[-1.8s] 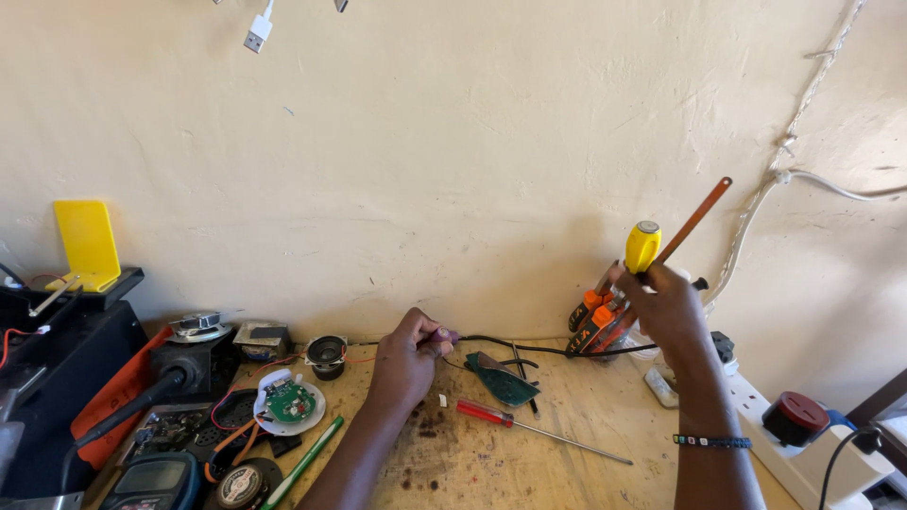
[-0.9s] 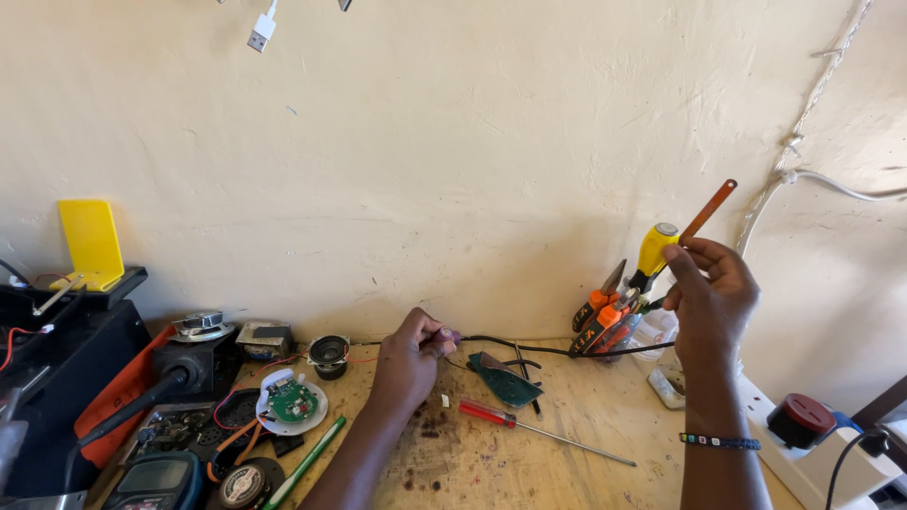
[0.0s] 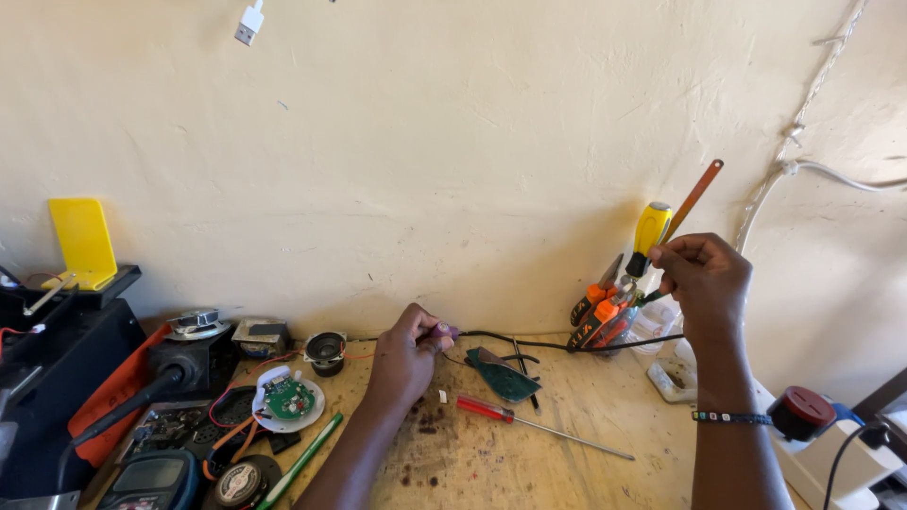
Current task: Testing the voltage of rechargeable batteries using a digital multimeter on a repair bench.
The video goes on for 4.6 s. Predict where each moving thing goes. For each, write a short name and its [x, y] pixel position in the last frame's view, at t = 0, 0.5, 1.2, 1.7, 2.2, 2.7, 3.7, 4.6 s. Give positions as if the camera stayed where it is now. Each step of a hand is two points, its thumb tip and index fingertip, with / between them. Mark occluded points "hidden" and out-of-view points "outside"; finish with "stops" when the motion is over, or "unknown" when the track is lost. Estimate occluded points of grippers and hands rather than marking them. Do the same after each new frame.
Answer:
purple cylindrical battery: [438, 331] [446, 332] [446, 333] [434, 325] [420, 316] [431, 318] stops
green toothbrush: [303, 459] [303, 459] [303, 459] [406, 303] [465, 306] [481, 306] [490, 299] [491, 318]
left hand: [453, 336]/[442, 325] [455, 342]/[446, 332] [457, 340]/[451, 333] [430, 321]/[430, 314] [444, 325]/[438, 314] [451, 329]/[450, 316] [444, 321]/[449, 305] [434, 315]/[438, 294]
right hand: [650, 250]/[663, 250] [574, 285]/[563, 278] [326, 435]/[325, 440] [444, 307]/[414, 299] [486, 300]/[482, 316] [481, 284]/[498, 304] [489, 284]/[516, 298] [499, 307]/[517, 317]

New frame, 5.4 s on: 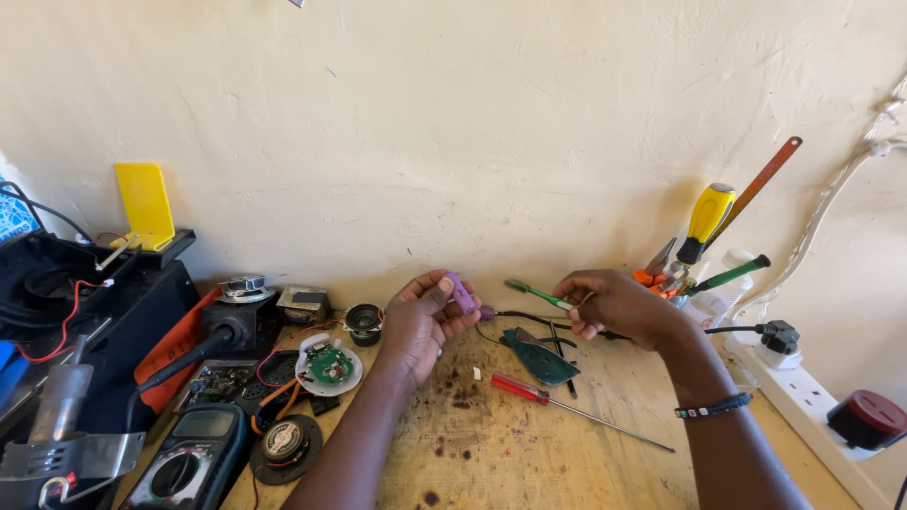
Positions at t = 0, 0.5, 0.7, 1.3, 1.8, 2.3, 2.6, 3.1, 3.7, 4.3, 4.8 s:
purple cylindrical battery: [459, 293] [456, 292] [458, 294] [464, 298] [477, 321] [467, 332] stops
green toothbrush: [558, 302] [617, 348] [622, 367] hidden hidden [600, 385] stops
digital multimeter: [186, 460] [186, 460] [186, 460] [186, 460] [186, 460] [186, 460] [186, 460] [158, 504] outside [344, 378] [503, 351]
left hand: [446, 282]/[446, 276] [438, 279]/[447, 285] [440, 279]/[449, 285] [447, 280]/[443, 282] [498, 339]/[489, 315] [471, 289]/[470, 290] [463, 310]/[461, 316] [472, 301]/[474, 274] [478, 302]/[477, 286] [472, 299]/[475, 291] [428, 264]/[442, 273]
right hand: [577, 313]/[556, 301] [597, 345]/[600, 348] [597, 352]/[606, 358] [521, 303]/[514, 305] [513, 283]/[515, 297] [502, 290]/[503, 299] [463, 292]/[436, 286] outside/[168, 443] outside/[135, 480] [343, 468]/[311, 344] [536, 409]/[467, 326]

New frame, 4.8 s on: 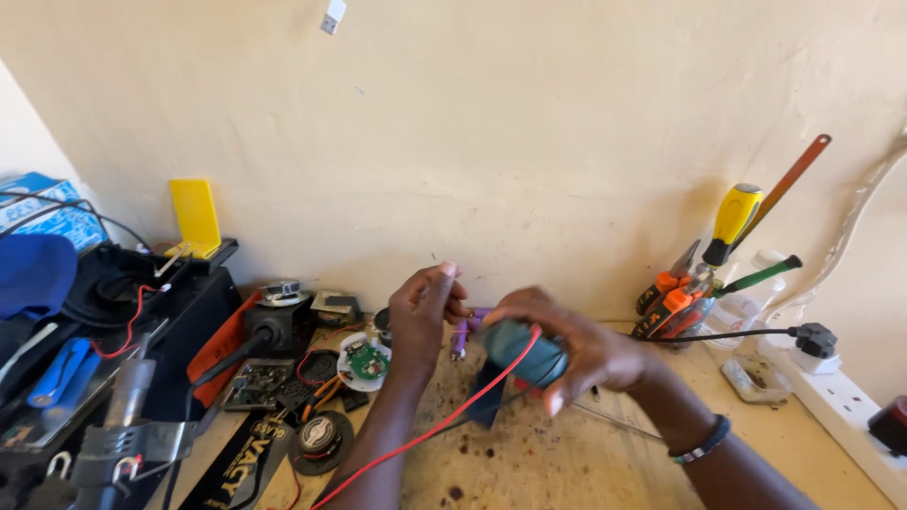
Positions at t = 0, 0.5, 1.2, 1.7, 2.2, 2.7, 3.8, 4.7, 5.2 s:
purple cylindrical battery: [478, 326] [478, 326] [478, 326] [478, 326] hidden hidden hidden [511, 294] [453, 275]
digital multimeter: [522, 353] [509, 398] [524, 389] [524, 384] [524, 373] [480, 312] [478, 348] [487, 360] [476, 346]
left hand: [449, 269]/[464, 278] [459, 280]/[471, 289] [469, 301]/[475, 302] [514, 319]/[508, 334] [526, 327]/[508, 326] [448, 273]/[472, 286] [478, 287]/[478, 299] [525, 306]/[513, 276] [448, 269]/[457, 259]
right hand: [553, 409]/[486, 329] [537, 470]/[476, 382] [536, 455]/[485, 368] [532, 337]/[541, 329] [543, 328]/[557, 322] [509, 357]/[507, 298] [502, 338]/[504, 336] [527, 307]/[533, 285] [484, 334]/[500, 333]

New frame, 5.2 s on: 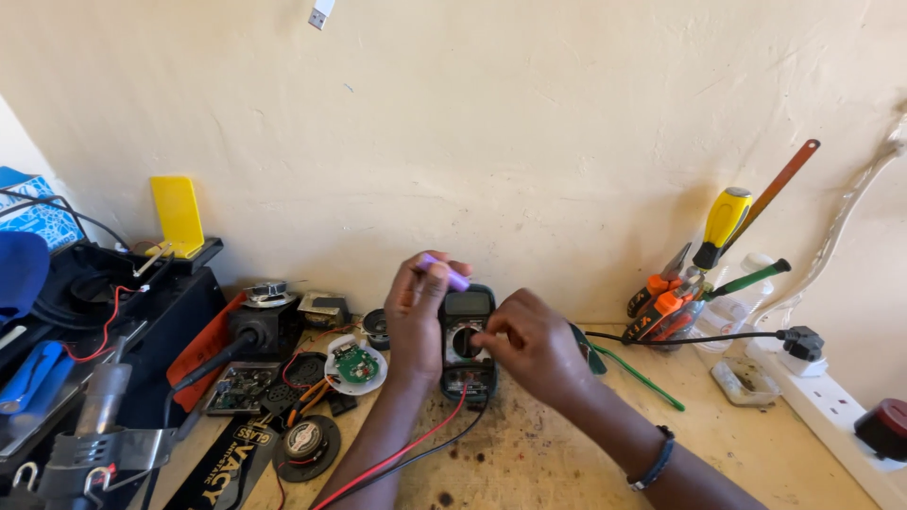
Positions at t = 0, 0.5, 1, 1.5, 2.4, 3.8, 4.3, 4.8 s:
purple cylindrical battery: [445, 272] [436, 278] [427, 277] [417, 277] [431, 294] [418, 284] [498, 331] [430, 280]
digital multimeter: [468, 344] [467, 343] [466, 342] [503, 337] stops
red test probe with lead: [401, 450] [401, 450] [401, 450] [369, 443] [386, 372] [594, 352] [570, 355] [565, 369]
black test probe with lead: [425, 452] [425, 452] [425, 452] [353, 461] [473, 316] [547, 311] [534, 304] [473, 302]
left hand: [440, 266]/[449, 256] [427, 263]/[442, 264] [417, 264]/[432, 265] [404, 262]/[418, 266] [458, 310]/[471, 296] [444, 267]/[457, 271] [539, 352]/[539, 329] [461, 265]/[465, 275]
right hand: [475, 332]/[492, 331] [469, 342]/[471, 335] [461, 348]/[465, 337] [424, 420]/[411, 417] [498, 331]/[488, 314] [565, 275]/[562, 261] [550, 262]/[557, 253] [503, 340]/[502, 343]

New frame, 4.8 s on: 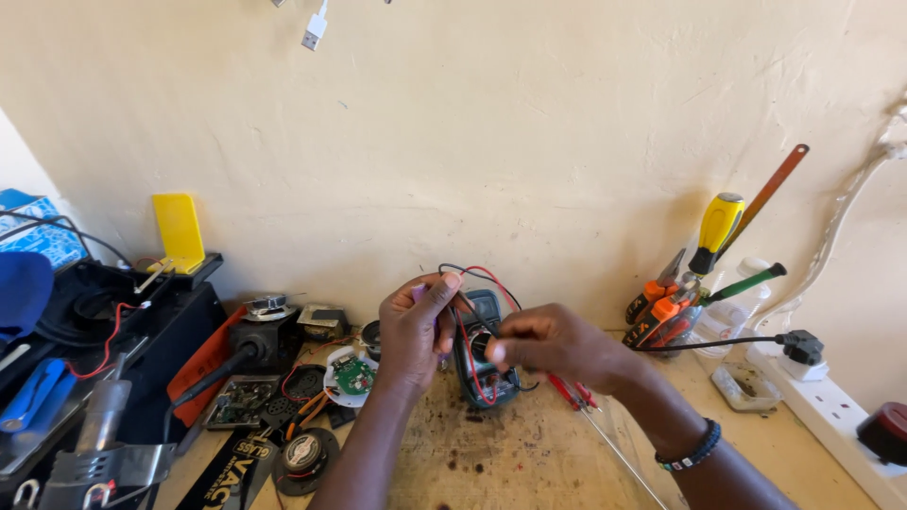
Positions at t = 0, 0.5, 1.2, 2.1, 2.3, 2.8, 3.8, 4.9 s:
purple cylindrical battery: [419, 293] [383, 304] [408, 287] [466, 324] [481, 328] [502, 327] hidden [489, 303]
red test probe with lead: [556, 380] [581, 333] [546, 367] [548, 333] [553, 331] [556, 340] [521, 293] [482, 272]
black test probe with lead: [462, 315] [383, 353] [474, 318] [533, 293] [530, 293] [542, 279] [558, 273] [517, 319]
left hand: [452, 278]/[457, 287] [379, 264]/[395, 280] [444, 271]/[437, 272] [462, 314]/[491, 319] [473, 312]/[494, 306] [499, 322]/[513, 313] [483, 305]/[501, 304] [457, 289]/[462, 272]
right hand: [495, 352]/[495, 354] [591, 265]/[579, 239] [504, 332]/[488, 331] [529, 300]/[518, 296] [532, 294]/[519, 293] [544, 277]/[531, 283] [558, 273]/[547, 276] [485, 324]/[495, 301]

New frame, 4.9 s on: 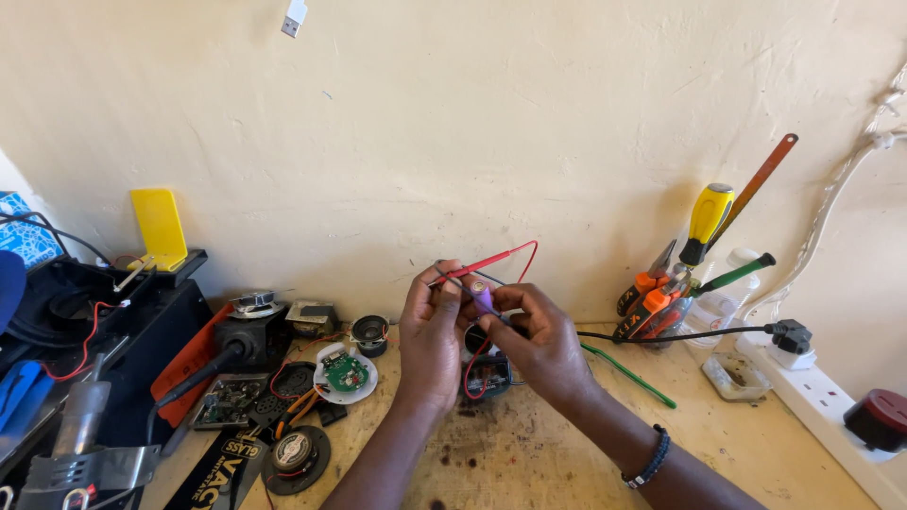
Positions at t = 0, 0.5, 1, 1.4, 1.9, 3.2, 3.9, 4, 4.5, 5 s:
purple cylindrical battery: [482, 297] [535, 277] [520, 284] [504, 284] [504, 279] [486, 288] [440, 278] [439, 276] [447, 284] [449, 286]
red test probe with lead: [475, 266] [419, 267] [432, 306] [458, 319] [446, 303] [439, 375] [409, 321] stops
black test probe with lead: [510, 313] [580, 267] [570, 267] [575, 274] [563, 287] [543, 303] [541, 305] [530, 302] [509, 294] [494, 295]
left hand: [449, 283]/[454, 266] [384, 263]/[400, 254] [438, 285]/[451, 265] [457, 300]/[469, 274] [469, 297]/[460, 270] [476, 287]/[464, 278] [416, 274]/[419, 287] [415, 272]/[417, 289] [424, 275]/[423, 291] [425, 276]/[426, 289]
right hand: [478, 319]/[488, 295] [562, 266]/[549, 259] [544, 272]/[530, 272] [531, 285]/[525, 269] [530, 284]/[522, 268] [511, 297]/[500, 282] [512, 295]/[519, 299] [506, 307]/[502, 279] [520, 311]/[508, 303] [506, 307]/[495, 289]

